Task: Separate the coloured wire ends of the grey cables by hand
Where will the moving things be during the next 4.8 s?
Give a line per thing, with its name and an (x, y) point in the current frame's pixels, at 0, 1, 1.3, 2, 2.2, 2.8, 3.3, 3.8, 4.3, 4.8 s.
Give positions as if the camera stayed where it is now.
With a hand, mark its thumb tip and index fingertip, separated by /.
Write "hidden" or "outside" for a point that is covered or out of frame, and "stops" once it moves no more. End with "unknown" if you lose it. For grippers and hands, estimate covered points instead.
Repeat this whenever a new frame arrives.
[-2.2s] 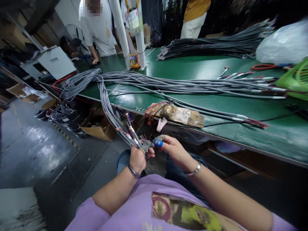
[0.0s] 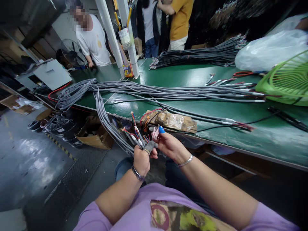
left hand: (154, 140)/(155, 148) (152, 148)/(153, 154) (151, 143)/(152, 150) (153, 142)/(155, 148) (153, 142)/(154, 149) (151, 148)/(152, 155) (153, 155)/(152, 152) (152, 145)/(150, 142) (154, 145)/(152, 143) (146, 149)/(150, 148)
right hand: (159, 126)/(155, 133) (155, 144)/(157, 149) (162, 128)/(157, 135) (160, 125)/(155, 132) (161, 126)/(155, 132) (153, 147)/(155, 149) (154, 145)/(156, 150) (158, 125)/(155, 132) (160, 125)/(156, 132) (160, 138)/(160, 141)

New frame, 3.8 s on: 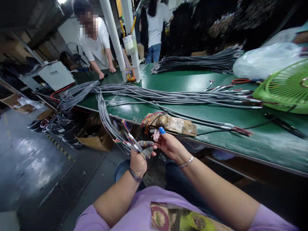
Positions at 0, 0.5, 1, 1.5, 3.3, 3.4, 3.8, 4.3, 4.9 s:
bunch of grey cables with coloured wire ends: (107, 123) (108, 121) (107, 125) (107, 131) (101, 133) (104, 133) (104, 142) (87, 134) (94, 136)
single grey cable: hidden hidden hidden hidden hidden hidden (136, 176) (142, 180) (145, 158)
left hand: (153, 147)/(151, 144) (155, 147)/(153, 145) (147, 151)/(151, 150) (154, 167)/(154, 166) unknown
right hand: (159, 128)/(156, 134) (161, 128)/(157, 135) (161, 140)/(160, 143) (147, 158)/(144, 155) (143, 165)/(153, 172) (148, 159)/(160, 168) (161, 167)/(167, 174) (166, 179)/(165, 178) (180, 160)/(185, 165)

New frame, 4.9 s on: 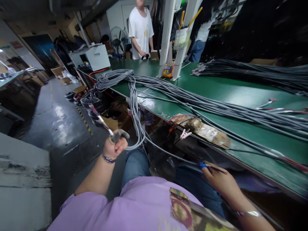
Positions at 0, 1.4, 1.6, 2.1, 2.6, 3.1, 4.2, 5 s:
bunch of grey cables with coloured wire ends: (135, 116) (142, 111) (143, 111) (142, 110) (144, 109) (144, 110) (137, 120) (143, 107)
left hand: (119, 134)/(127, 136) (182, 157)/(173, 159) (183, 162)/(175, 161) (176, 150)/(170, 153) (181, 157)/(173, 160) (182, 158)/(174, 162) (179, 152)/(172, 158) (175, 148)/(169, 151)
right hand: (201, 165)/(204, 171) (179, 153)/(179, 155) (178, 154)/(178, 156) (187, 149)/(184, 155) (178, 149)/(177, 153) (190, 145)/(192, 150) (178, 153)/(179, 156) (193, 144)/(186, 148)

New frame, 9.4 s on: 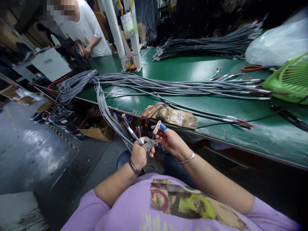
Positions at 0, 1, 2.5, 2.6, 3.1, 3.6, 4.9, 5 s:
right hand: (160, 124)/(155, 129) (162, 121)/(156, 126) (160, 122)/(156, 127) (159, 122)/(156, 128) (159, 122)/(156, 127) (153, 141)/(156, 143) (152, 139)/(154, 143) (152, 139)/(154, 143)

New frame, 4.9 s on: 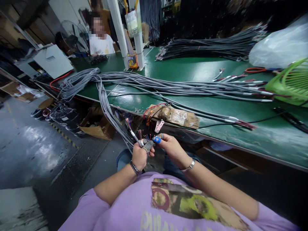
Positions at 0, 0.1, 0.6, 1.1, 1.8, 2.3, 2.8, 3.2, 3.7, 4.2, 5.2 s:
left hand: (153, 140)/(151, 147) (153, 140)/(150, 146) (151, 138)/(149, 144) (152, 138)/(150, 144) (152, 140)/(151, 145) (154, 140)/(150, 146) (153, 140)/(150, 146) (151, 138)/(149, 144) (157, 134)/(154, 140) stops
right hand: (153, 138)/(155, 142) (153, 138)/(156, 142) (154, 139)/(157, 142) (154, 137)/(155, 138) (154, 138)/(156, 141) (154, 139)/(156, 141) (154, 137)/(157, 140) (157, 136)/(158, 140) (163, 119)/(157, 127) (165, 118)/(159, 127) (162, 118)/(157, 126)

